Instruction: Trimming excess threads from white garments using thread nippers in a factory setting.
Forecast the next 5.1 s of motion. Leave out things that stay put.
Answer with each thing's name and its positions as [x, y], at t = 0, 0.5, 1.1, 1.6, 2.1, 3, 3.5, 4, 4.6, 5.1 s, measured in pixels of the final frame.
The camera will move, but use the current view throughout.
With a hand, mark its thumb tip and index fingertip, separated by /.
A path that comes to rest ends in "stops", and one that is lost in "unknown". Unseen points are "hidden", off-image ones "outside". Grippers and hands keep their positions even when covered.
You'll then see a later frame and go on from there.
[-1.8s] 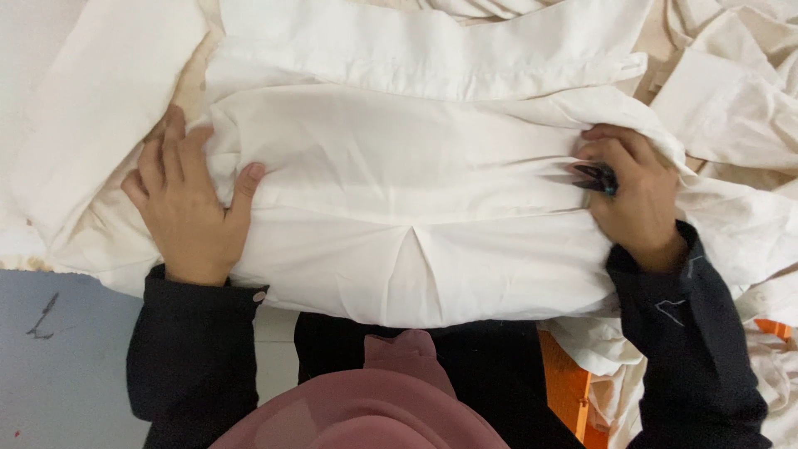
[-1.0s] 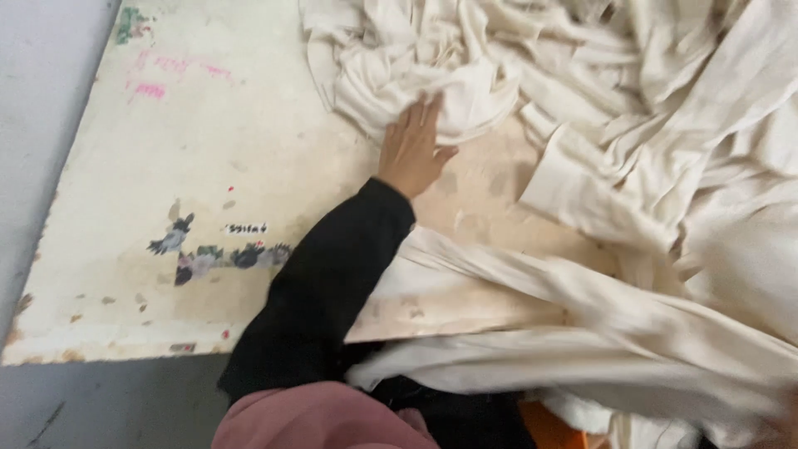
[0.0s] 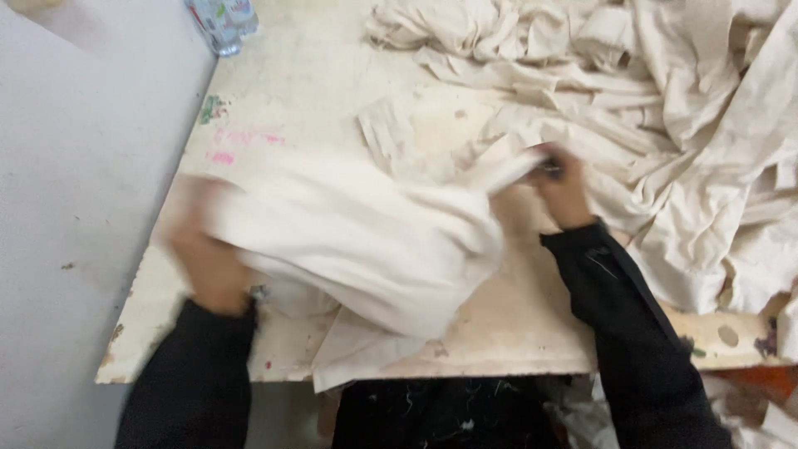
white long-sleeved shirt: [374, 243] [377, 172] [366, 147] [412, 140] [409, 150] [445, 54] [410, 184] [403, 206] [403, 215] [405, 221]
black and teal thread nippers: [549, 165] [550, 183] [624, 165] [644, 174] [499, 202] outside [545, 306] [548, 319] [547, 187] [580, 278]
left hand: [245, 206]/[233, 193] [408, 268]/[399, 190] [264, 190]/[270, 194] [267, 179]/[198, 160] [385, 188]/[364, 159] outside [338, 347]/[336, 332] [330, 355]/[351, 332] [272, 218]/[250, 223] [291, 313]/[268, 337]
right hand: [527, 170]/[529, 150] [518, 173]/[521, 161] [605, 149]/[614, 150] [632, 150]/[636, 141] [507, 208]/[496, 196] outside [571, 310]/[533, 300] [580, 330]/[539, 321] [528, 189]/[540, 186] [559, 274]/[582, 287]

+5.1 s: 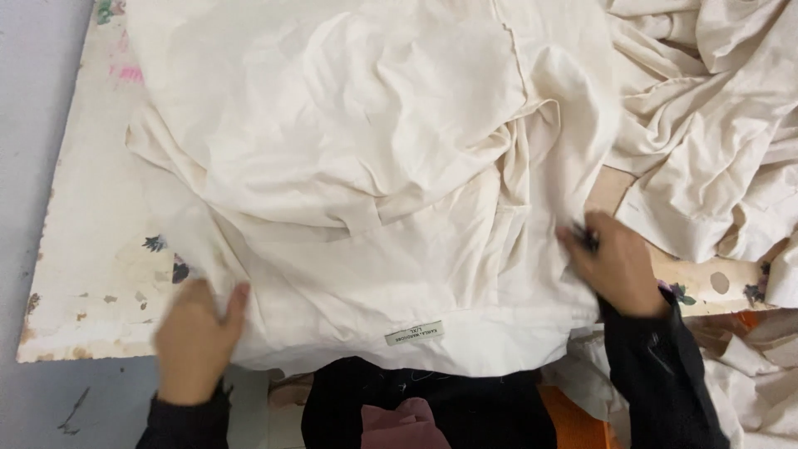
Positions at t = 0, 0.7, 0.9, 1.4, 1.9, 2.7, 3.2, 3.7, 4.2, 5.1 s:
white long-sleeved shirt: [380, 175] [374, 131] [365, 136] [316, 152] [342, 147] [348, 115] [348, 69] stops
black and teal thread nippers: [583, 236] [652, 143] [538, 235] [476, 220] [416, 206] [436, 88] [460, 96] [512, 112] [513, 143] [531, 136]
left hand: [246, 284]/[223, 312] [227, 192]/[220, 155] [343, 258]/[331, 191] [38, 305]/[56, 267] [268, 244]/[242, 241] [298, 152]/[229, 141] [334, 116]/[325, 86] [404, 231]/[404, 209] [469, 190]/[422, 115] [421, 165]/[428, 136]
right hand: [560, 231]/[584, 245] [609, 134]/[598, 144] [502, 249]/[511, 235] [741, 197]/[742, 195] [422, 209]/[394, 179] [444, 92]/[436, 63] [446, 90]/[439, 68] [475, 111]/[470, 80] [477, 137]/[460, 104] [532, 112]/[491, 126]

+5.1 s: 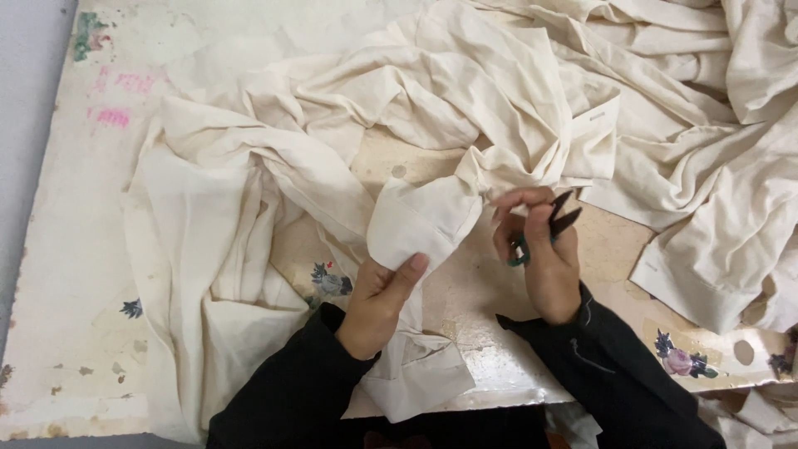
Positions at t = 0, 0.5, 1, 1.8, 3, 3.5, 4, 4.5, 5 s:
white long-sleeved shirt: [343, 143] [335, 157] [329, 159] [329, 161] [319, 163] [307, 170] [315, 169] [324, 173] [327, 170]
black and teal thread nippers: [542, 227] [503, 262] [513, 247] [481, 259] [494, 264] [550, 214] [523, 234] [490, 318] [485, 254]
left hand: [419, 250]/[427, 213] [420, 255]/[437, 223] [403, 252]/[419, 224] [411, 250]/[428, 224] [439, 273]/[453, 238] [383, 243]/[369, 205] [395, 253]/[395, 219] [448, 298]/[437, 322] [426, 275]/[452, 256]
right hand: [545, 204]/[497, 207] [448, 251]/[452, 260] [484, 268]/[504, 225] [464, 267]/[468, 246] [458, 264]/[494, 208] [509, 198]/[526, 184] [487, 211]/[484, 208] [453, 287]/[442, 275] [475, 267]/[491, 235]

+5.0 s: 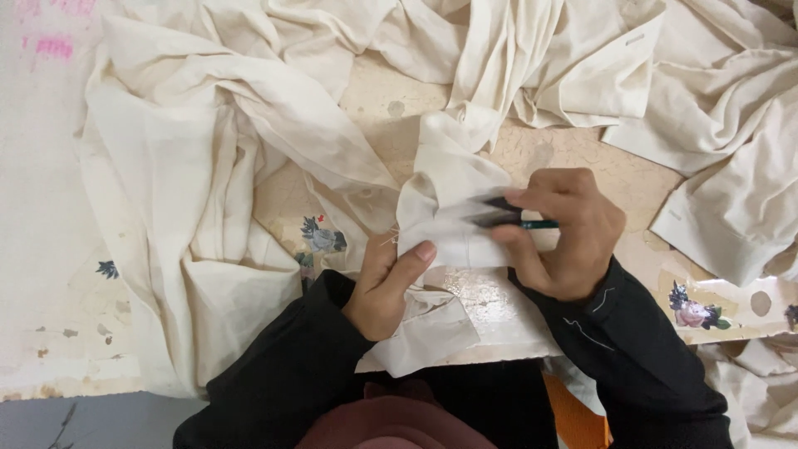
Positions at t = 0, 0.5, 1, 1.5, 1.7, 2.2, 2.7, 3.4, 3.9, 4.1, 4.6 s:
white long-sleeved shirt: [312, 112] [315, 114] [314, 114] [310, 117] [311, 117] [306, 115] [309, 119] [302, 119] [319, 139] [330, 139] [327, 113]
black and teal thread nippers: [505, 215] [497, 233] [469, 249] [474, 252] [487, 263] [483, 252] [480, 246] [480, 257] [602, 162] [539, 193] [547, 220]
left hand: [435, 240]/[466, 217] [443, 255]/[422, 295] [438, 252]/[462, 246] [435, 253]/[454, 211] [451, 261]/[464, 233] [451, 243]/[460, 186] [444, 249]/[461, 212] [420, 276]/[453, 206] [504, 232]/[493, 235] [481, 230]/[474, 243] [456, 225]/[462, 231]
right hand: [494, 230]/[513, 192] [479, 243]/[480, 226] [452, 265]/[456, 238] [463, 259]/[458, 250] [460, 285]/[459, 260] [463, 266]/[477, 223] [453, 247]/[450, 237] [460, 229]/[453, 203] [534, 140]/[520, 144] [476, 179]/[480, 181] [486, 214]/[486, 218]

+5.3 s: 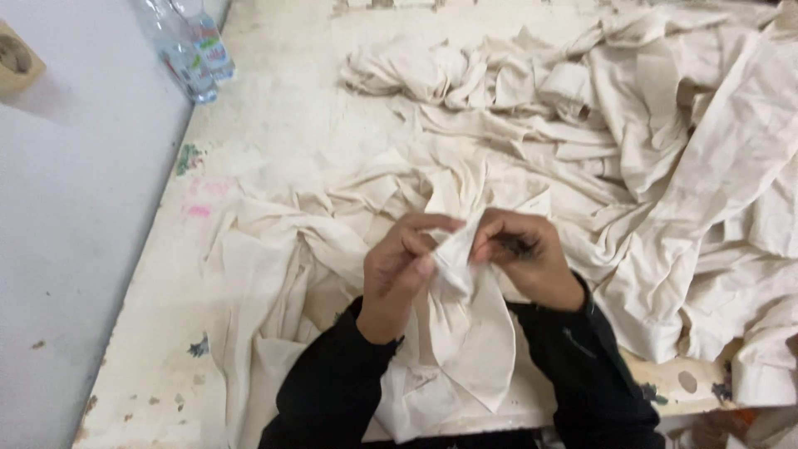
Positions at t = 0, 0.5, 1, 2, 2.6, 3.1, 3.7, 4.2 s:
white long-sleeved shirt: [368, 249] [389, 211] [402, 212] [368, 224] [374, 212] [378, 211] [385, 213] [374, 219]
black and teal thread nippers: [516, 246] [512, 212] [500, 237] [502, 217] [490, 215] [495, 214] [492, 212] [549, 247]
left hand: [436, 253]/[437, 269] [460, 238]/[462, 246] [461, 241]/[465, 253] [393, 203]/[404, 211] [423, 216]/[426, 224] [437, 229]/[436, 241] [438, 231]/[437, 241] [374, 202]/[386, 210]
right hand: [468, 247]/[470, 251] [507, 230]/[491, 200] [491, 242]/[481, 229] [480, 233]/[492, 200] [474, 216]/[485, 195] [479, 209]/[487, 195] [483, 207]/[484, 200] [500, 238]/[497, 247]

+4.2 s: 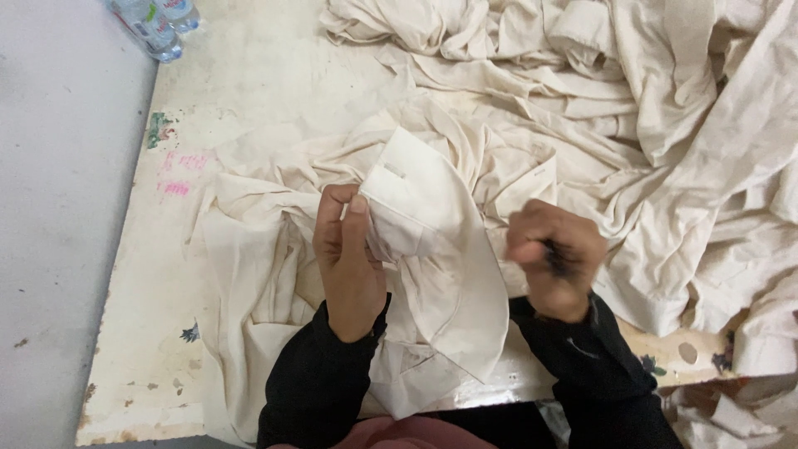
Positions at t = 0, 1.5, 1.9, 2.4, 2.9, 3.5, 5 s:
white long-sleeved shirt: [355, 218] [338, 212] [341, 212] [369, 217] [355, 218] [331, 221] [320, 218]
black and teal thread nippers: [557, 258] [458, 238] [493, 219] [538, 204] [491, 246] [590, 244] [436, 244]
left hand: [355, 199]/[369, 207] [386, 209]/[397, 210] [384, 207]/[393, 208] [476, 245]/[483, 238] [404, 215]/[426, 235] [384, 202]/[406, 225] [358, 192]/[386, 169]
right hand: [500, 249]/[496, 252] [447, 241]/[446, 222] [466, 228]/[474, 193] [493, 196]/[486, 203] [445, 233]/[443, 230] [525, 232]/[512, 247] [404, 277]/[422, 215]

